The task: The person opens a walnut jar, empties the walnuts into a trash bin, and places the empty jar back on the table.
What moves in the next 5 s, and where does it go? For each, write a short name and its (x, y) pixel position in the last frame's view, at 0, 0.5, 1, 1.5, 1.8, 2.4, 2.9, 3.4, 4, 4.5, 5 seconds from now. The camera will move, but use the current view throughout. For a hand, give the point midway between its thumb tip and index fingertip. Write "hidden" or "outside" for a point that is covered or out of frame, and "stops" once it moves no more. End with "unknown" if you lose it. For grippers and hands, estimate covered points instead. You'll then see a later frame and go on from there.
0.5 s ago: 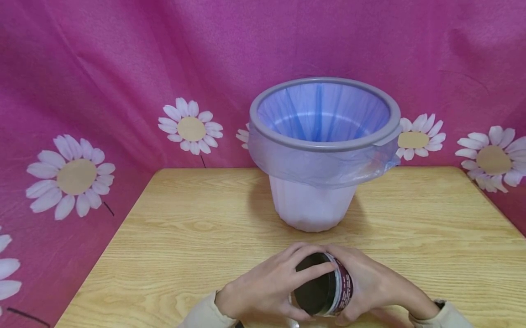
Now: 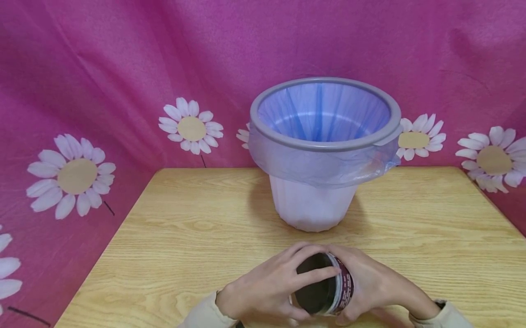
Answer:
round black jar lid: (315, 283) (316, 284) (316, 283) (316, 284) (316, 285) (315, 284) (312, 281) (312, 280) (304, 277) (292, 276) (280, 271)
left hand: (327, 291) (328, 292) (327, 293) (329, 296) (329, 293) (329, 288) (326, 286) (326, 285) (318, 281) (304, 272) (293, 270)

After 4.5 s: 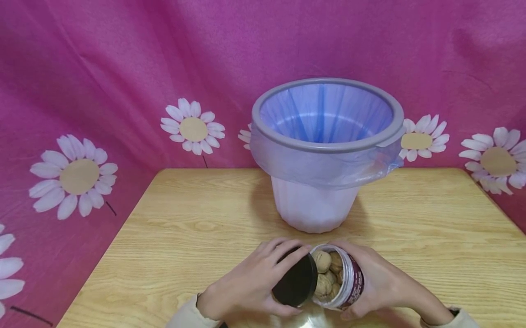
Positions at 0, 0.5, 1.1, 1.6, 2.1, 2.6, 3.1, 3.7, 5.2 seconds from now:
round black jar lid: (294, 277) (281, 272) (281, 284) (283, 296) (287, 302) (286, 300) (285, 302) (282, 302) (278, 299)
bunch of walnuts: (328, 275) (330, 275) (335, 277) (338, 277) (339, 275) stops
left hand: (306, 273) (294, 271) (294, 285) (296, 295) (299, 302) (299, 299) (299, 301) (297, 300) (287, 251)
right hand: (330, 276) (334, 278) (339, 279) (341, 278) stops

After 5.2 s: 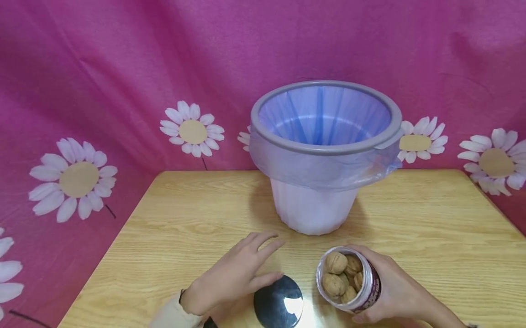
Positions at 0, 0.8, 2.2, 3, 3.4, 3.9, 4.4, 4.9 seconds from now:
clear plastic jar with maroon label: (348, 280) (351, 279) (366, 262) (417, 220) (434, 199) (446, 173) (444, 134) (435, 108)
bunch of walnuts: (342, 277) (345, 276) (360, 257) (409, 210) (425, 188) (435, 160) (431, 121) (421, 99)
left hand: (287, 253) (251, 176) (264, 137) stops
right hand: (344, 277) (346, 276) (361, 261) (407, 219) (422, 201) (429, 175) (433, 142) (425, 112)

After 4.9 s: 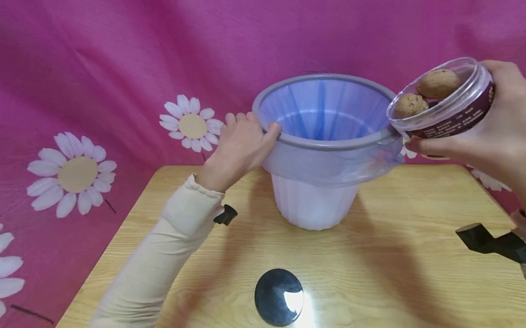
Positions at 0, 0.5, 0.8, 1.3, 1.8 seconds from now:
clear plastic jar with maroon label: (442, 103) (440, 91) (436, 90) (433, 92) (427, 88)
bunch of walnuts: (427, 94) (425, 87) (422, 86) (409, 100) (404, 97)
right hand: (431, 107) (431, 98) (432, 99) (431, 96) (427, 94)

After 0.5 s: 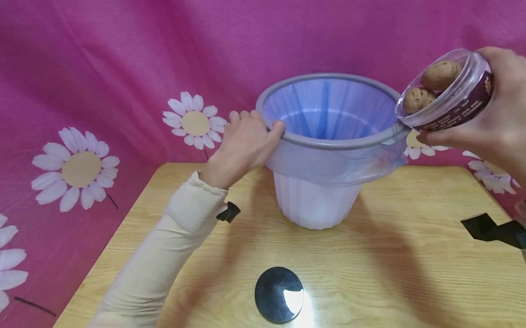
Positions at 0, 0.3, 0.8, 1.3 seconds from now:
clear plastic jar with maroon label: (445, 92) (442, 91) (439, 93) (432, 89)
bunch of walnuts: (431, 87) (427, 87) (414, 101) (409, 97)

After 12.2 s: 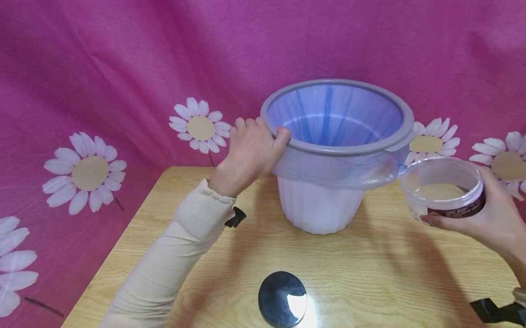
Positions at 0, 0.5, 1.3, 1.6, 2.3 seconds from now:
clear plastic jar with maroon label: (443, 190) (401, 236) (381, 260) (375, 261) (364, 271)
right hand: (431, 191) (399, 234) (379, 259) (373, 261) (363, 268)

